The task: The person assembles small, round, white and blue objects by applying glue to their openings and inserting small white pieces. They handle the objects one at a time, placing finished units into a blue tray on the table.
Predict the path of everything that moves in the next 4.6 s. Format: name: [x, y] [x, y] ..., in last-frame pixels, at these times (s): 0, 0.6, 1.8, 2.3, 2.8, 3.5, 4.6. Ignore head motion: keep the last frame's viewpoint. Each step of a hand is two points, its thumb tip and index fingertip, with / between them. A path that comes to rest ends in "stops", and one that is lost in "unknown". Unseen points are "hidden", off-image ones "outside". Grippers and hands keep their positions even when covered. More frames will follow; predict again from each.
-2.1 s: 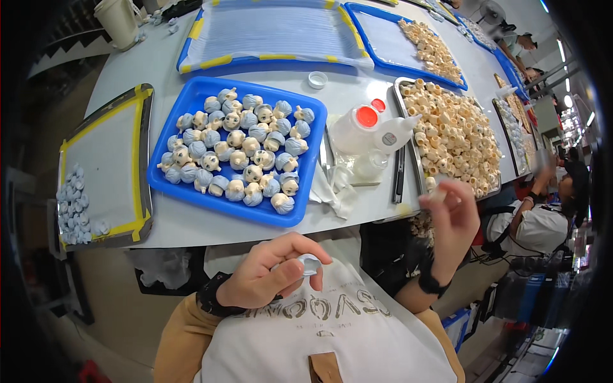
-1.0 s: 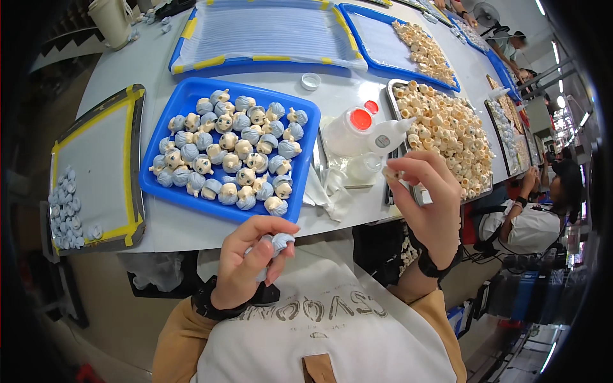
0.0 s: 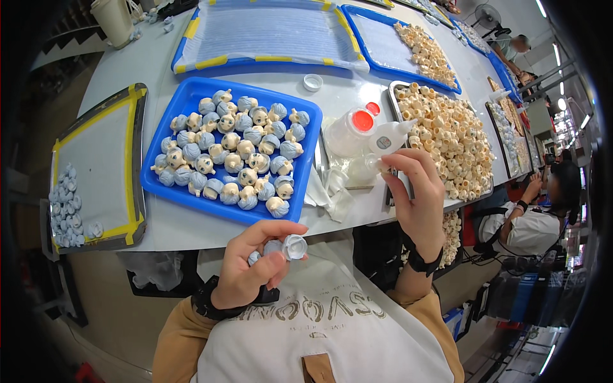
light blue doll hair cap: [295, 247] [295, 244] [291, 265] [213, 124] stops
cream doll head: [383, 166] [308, 248] [303, 255] hidden hidden hidden hidden
light blue doll hair cap: [273, 249] [271, 244] hidden [264, 247] [292, 246] [302, 249] [310, 244]
cream doll head: hidden hidden hidden hidden [425, 182] [325, 251] [379, 169]
left hand: [281, 254]/[297, 231] [287, 252]/[296, 228] [279, 249]/[302, 238] [285, 257]/[294, 214] [285, 238]/[314, 245] [298, 243]/[321, 235] [296, 244]/[319, 227]
right hand: [390, 179]/[389, 160] [320, 259]/[311, 239] [297, 290]/[297, 230] [427, 186]/[427, 179] [431, 189]/[430, 178] [339, 251]/[338, 229] [387, 179]/[389, 164]

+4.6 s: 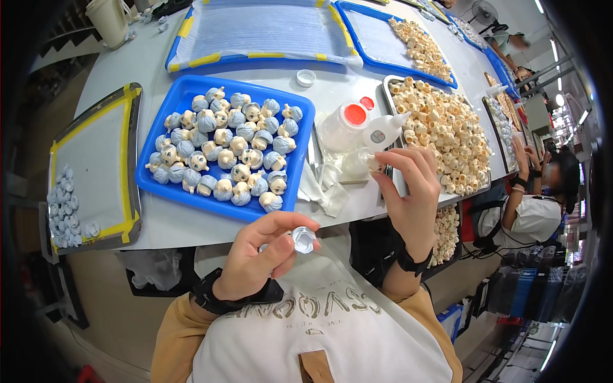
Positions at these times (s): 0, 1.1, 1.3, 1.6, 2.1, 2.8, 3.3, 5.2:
light blue doll hair cap: [304, 239] [315, 254] [313, 257] [223, 154] [206, 166] stops
cream doll head: [374, 163] [317, 249] [315, 253] [230, 161] [214, 169] stops
light blue doll hair cap: hidden hidden hidden [230, 223] [271, 223] [292, 238] [304, 246] [303, 240]
cream doll head: hidden hidden hidden hidden [447, 174] [310, 244] [395, 161] [319, 242]
light blue doll hair cap: hidden [273, 254] [273, 257] [236, 242] [257, 257] [270, 256] [276, 256] hidden
left hand: [290, 239]/[313, 222] [305, 256]/[312, 231] [305, 257]/[315, 243] [213, 173]/[257, 166] [261, 218]/[289, 214] [300, 235]/[315, 259] [305, 253]/[322, 227] [288, 229]/[305, 225]
right hand: [381, 173]/[383, 158] [306, 273]/[310, 229] [309, 277]/[307, 224] [384, 212]/[414, 160] [445, 179]/[451, 167] [314, 268]/[307, 246] [399, 166]/[407, 152] [320, 256]/[327, 233]

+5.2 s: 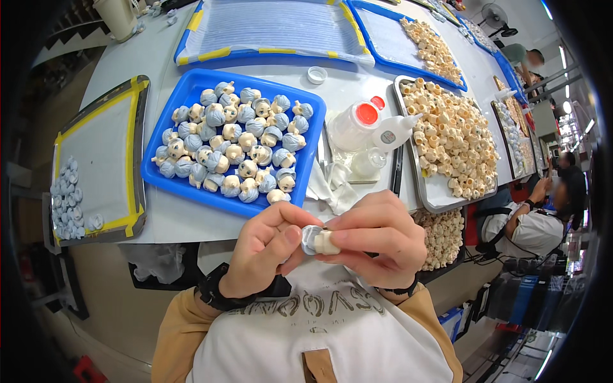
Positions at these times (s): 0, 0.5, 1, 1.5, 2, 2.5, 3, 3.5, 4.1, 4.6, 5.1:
light blue doll hair cap: [310, 239] [313, 246] [314, 244] [308, 240] [293, 231] [304, 233] [304, 249] [309, 252] [316, 247] [219, 170] [258, 110]
cream doll head: [327, 242] [324, 247] [319, 252] [309, 252] [289, 241] [293, 232] [301, 239] [306, 243] [311, 241] [213, 166] [266, 118]
light blue doll hair cap: hidden hidden [284, 258] [276, 258] [275, 261] [275, 258] [279, 259] [275, 254] [270, 248] [169, 197] [166, 204]
left hand: [296, 228]/[312, 224] [304, 230]/[317, 236] [322, 264]/[331, 234] [308, 249]/[325, 236] [269, 231]/[313, 226] [271, 217]/[309, 218] [274, 225]/[316, 223] [278, 242]/[306, 223] [291, 240]/[306, 228] [208, 163]/[208, 156] [185, 179]/[170, 134]
right hand: [326, 256]/[335, 234] [324, 259]/[330, 240] [316, 272]/[325, 242] [371, 148]/[366, 113] [376, 133]/[369, 113] [357, 231]/[355, 179] [316, 254]/[294, 216] [319, 256]/[286, 231] [318, 257]/[291, 225] [369, 231]/[358, 185] [411, 214]/[410, 178]

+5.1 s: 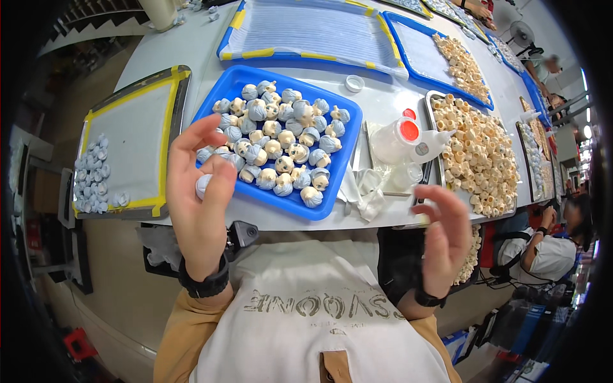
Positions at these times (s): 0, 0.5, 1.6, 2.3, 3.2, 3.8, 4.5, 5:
light blue doll hair cap: [204, 187] [308, 233] hidden [349, 240] [351, 248] [344, 244] [351, 240] [349, 241]
cream doll head: hidden [467, 200] hidden hidden [420, 171] [418, 176] [426, 191] [363, 244]
left hand: [227, 164]/[215, 121] [311, 242]/[344, 227] [348, 279]/[373, 246] [346, 251]/[365, 231] [346, 266]/[360, 233] [338, 263]/[353, 228] [342, 257]/[353, 220] [338, 250]/[347, 214]
right hand: [435, 223]/[437, 188] [463, 204]/[467, 189] [359, 294]/[371, 277] [413, 232]/[417, 215] [421, 178]/[426, 164] [424, 186]/[431, 176] [423, 201]/[438, 184] [362, 260]/[368, 233]

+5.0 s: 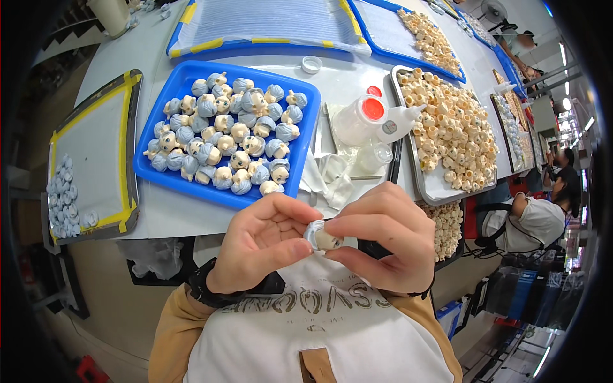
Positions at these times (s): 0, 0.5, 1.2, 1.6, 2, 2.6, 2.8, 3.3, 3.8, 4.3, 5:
light blue doll hair cap: [315, 236] [321, 241] [257, 163] hidden hidden hidden hidden hidden hidden hidden hidden
cream doll head: [329, 238] [326, 232] [248, 147] hidden hidden hidden hidden hidden hidden hidden hidden
left hand: [304, 247]/[311, 206] [304, 235]/[313, 195] [222, 162]/[283, 163] [274, 322]/[285, 244] [108, 230]/[59, 216] [82, 209]/[54, 191] [83, 207]/[60, 192] [51, 207]/[43, 197] [55, 225]/[52, 220] [110, 252]/[83, 250] [77, 185]/[69, 160]
right hand: [333, 255]/[333, 227] [310, 259]/[323, 216] [315, 265]/[335, 171] [341, 252]/[366, 162] [358, 232]/[367, 163] [358, 220]/[366, 164] [355, 221]/[362, 166] [354, 219]/[357, 173] [353, 225]/[352, 181] [346, 229]/[347, 185] [343, 223]/[345, 185]

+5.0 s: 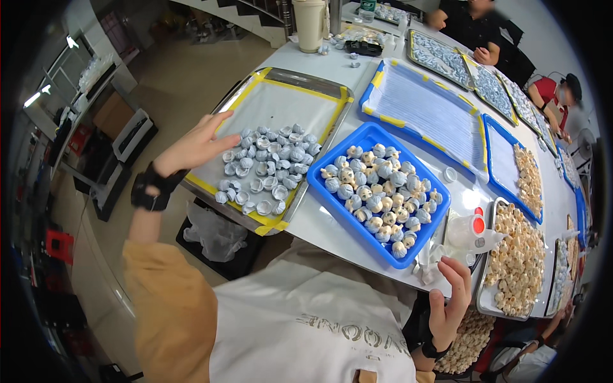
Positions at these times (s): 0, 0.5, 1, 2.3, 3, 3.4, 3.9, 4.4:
handful of light blue hair caps: [278, 140] [292, 132] [310, 129] [300, 132] [283, 98] [309, 267] [383, 263] [387, 269]
left hand: [235, 142]/[233, 116] [299, 136]/[291, 120] [316, 140]/[313, 125] [305, 142]/[299, 131] [294, 104]/[291, 98] [297, 273]/[328, 259] [382, 229]/[398, 250] [392, 238]/[412, 248]
right hand: [430, 290]/[442, 267] [428, 288]/[440, 266] [423, 288]/[434, 266] [419, 290]/[430, 270] [416, 289]/[426, 270] [376, 342]/[399, 299] [370, 294]/[393, 271] [391, 289]/[409, 272]

